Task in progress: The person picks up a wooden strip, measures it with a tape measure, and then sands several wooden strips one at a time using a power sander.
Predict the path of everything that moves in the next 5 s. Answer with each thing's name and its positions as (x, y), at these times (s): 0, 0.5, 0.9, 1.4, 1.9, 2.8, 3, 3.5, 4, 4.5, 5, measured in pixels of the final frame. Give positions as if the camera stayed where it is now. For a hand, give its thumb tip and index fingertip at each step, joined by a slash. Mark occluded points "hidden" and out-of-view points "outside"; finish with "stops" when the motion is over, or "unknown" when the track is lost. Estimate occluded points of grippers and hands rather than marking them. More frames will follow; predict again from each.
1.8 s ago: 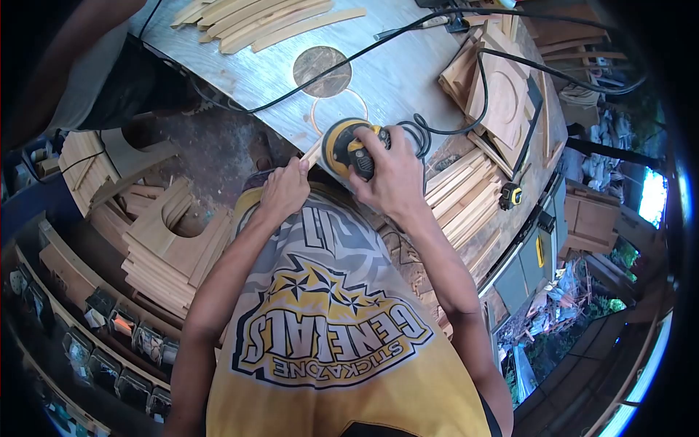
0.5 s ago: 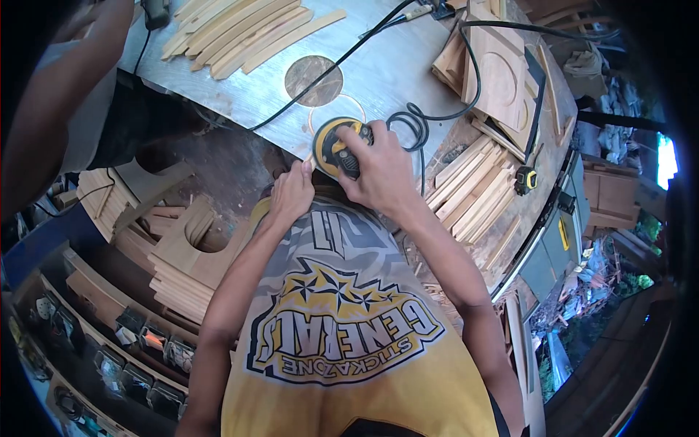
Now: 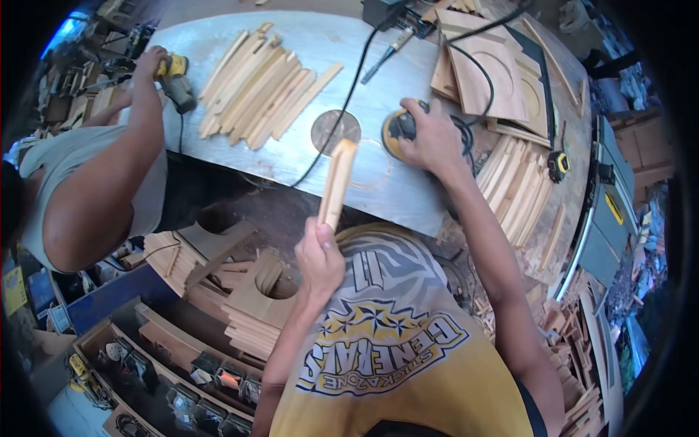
yellow and black orbital sander: (407, 133) (437, 150) (442, 161) (421, 140) (411, 143) (392, 135) (389, 134) (389, 135) (389, 136) (386, 142) (381, 153)
mitered wooden molding strip: (334, 197) (350, 182) (397, 124) (628, 342) (321, 21) (184, 100) (177, 109) (180, 126) (280, 190) (341, 195) (348, 199)
left hand: (324, 222)/(327, 229) (369, 210)/(351, 186) (407, 150)/(391, 126) (617, 343)/(614, 320) (313, 14)/(301, 10) (181, 113)/(167, 84) (179, 125)/(165, 93) (158, 141)/(148, 106) (258, 179)/(263, 179) (313, 207)/(311, 202) (324, 203)/(321, 200)
right hand: (406, 137)/(405, 103) (411, 147)/(413, 119) (414, 157)/(425, 122) (411, 150)/(413, 120) (403, 143)/(413, 113) (386, 137)/(394, 101) (384, 137)/(391, 100) (384, 137)/(393, 100) (386, 135)/(392, 100) (385, 139)/(383, 104) (385, 152)/(383, 116)

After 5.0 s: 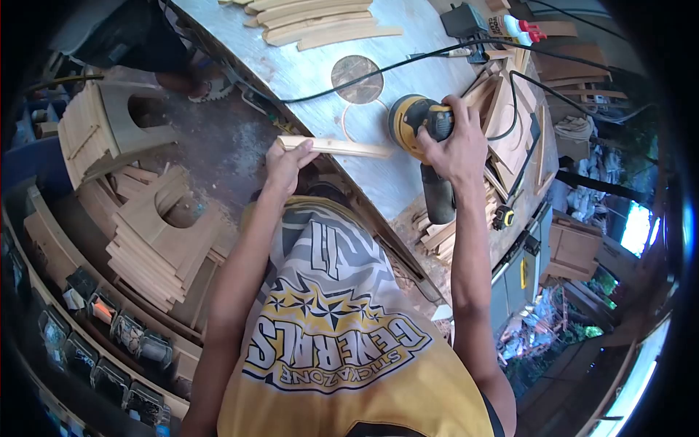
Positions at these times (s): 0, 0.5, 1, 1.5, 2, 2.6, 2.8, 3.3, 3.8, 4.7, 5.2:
yellow and black orbital sander: (422, 125) (371, 129) (349, 121) (348, 120) (343, 124) (411, 135) (397, 136) (402, 140) (408, 133) (436, 136) (393, 154)
mitered wooden molding strip: (334, 146) (330, 146) (330, 147) (330, 147) (328, 148) (341, 154) (339, 152) (341, 150) (343, 156) (349, 176) (348, 170)
left hand: (308, 138)/(302, 132) (314, 140)/(308, 136) (318, 139)/(310, 137) (317, 140)/(310, 137) (316, 141)/(310, 137) (315, 148)/(308, 141) (315, 146)/(307, 139) (315, 141)/(308, 138) (316, 146)/(309, 144) (330, 176)/(316, 184) (334, 159)/(316, 175)
right hand: (427, 126)/(447, 99) (379, 129)/(392, 96) (355, 126)/(363, 91) (355, 123)/(365, 88) (350, 127)/(356, 91) (419, 134)/(431, 103) (406, 138)/(416, 106) (412, 139)/(418, 105) (417, 134)/(423, 99) (437, 135)/(448, 106) (396, 161)/(396, 126)

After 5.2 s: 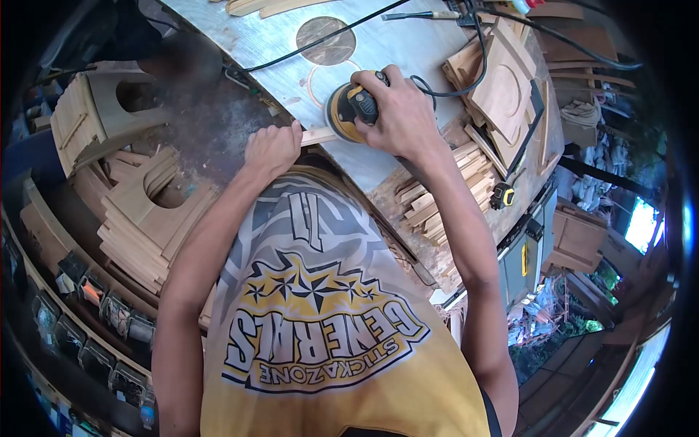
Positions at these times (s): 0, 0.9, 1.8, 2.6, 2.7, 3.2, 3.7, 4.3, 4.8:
yellow and black orbital sander: (356, 110) (342, 108) (383, 107) (341, 115) (338, 116) (351, 119) (406, 88) (394, 87) (405, 83)
mitered wooden molding strip: (317, 135) (316, 135) (324, 135) (322, 140) (322, 141) (324, 141) (228, 129) (273, 117) (376, 116)
left hand: (299, 123)/(284, 142) (301, 118)/(287, 138) (291, 119)/(274, 137) (299, 121)/(284, 137) (299, 121)/(285, 137) (303, 121)/(287, 136) (196, 147)/(190, 165) (211, 185)/(165, 207) (294, 167)/(245, 174)
right hand: (361, 119)/(357, 79) (352, 114)/(343, 76) (393, 112)/(390, 74) (350, 120)/(335, 84) (349, 120)/(335, 84) (360, 124)/(348, 87) (411, 93)/(413, 58) (390, 78)/(401, 45) (406, 80)/(423, 51)

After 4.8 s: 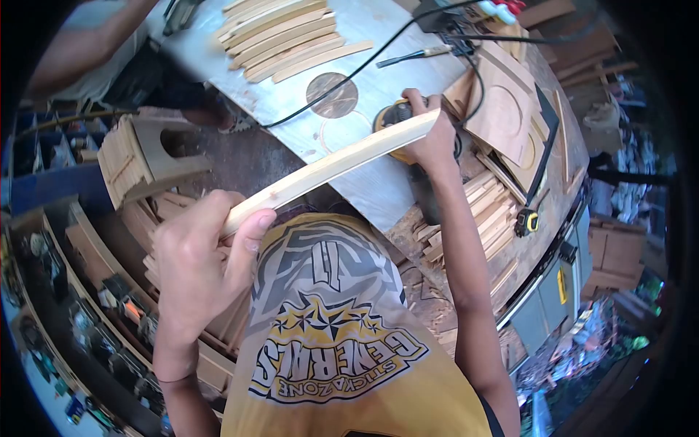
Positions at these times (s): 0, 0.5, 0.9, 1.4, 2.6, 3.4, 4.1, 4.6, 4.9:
yellow and black orbital sander: (398, 127) (409, 134) (414, 142) (399, 118) (411, 121) (327, 128) (323, 128) (355, 121) (359, 119)
mitered wooden molding strip: (328, 168) (493, 237) hidden hidden hidden hidden hidden hidden hidden
mitered wooden molding strip: (322, 58) (322, 58) (322, 58) (329, 60) (334, 166) (335, 162) stops
left hand: (268, 211)/(240, 216) (482, 251)/(468, 258) (484, 234)/(476, 228) (322, 72)/(322, 55) (311, 173)/(308, 188) (305, 154)/(301, 165) stops
right hand: (397, 123)/(408, 93) (405, 118)/(411, 106) (403, 118)/(408, 102) (391, 120)/(417, 96) (411, 123)/(416, 90) (335, 132)/(323, 99) (332, 131)/(318, 102) (365, 124)/(352, 95) (368, 118)/(357, 86)

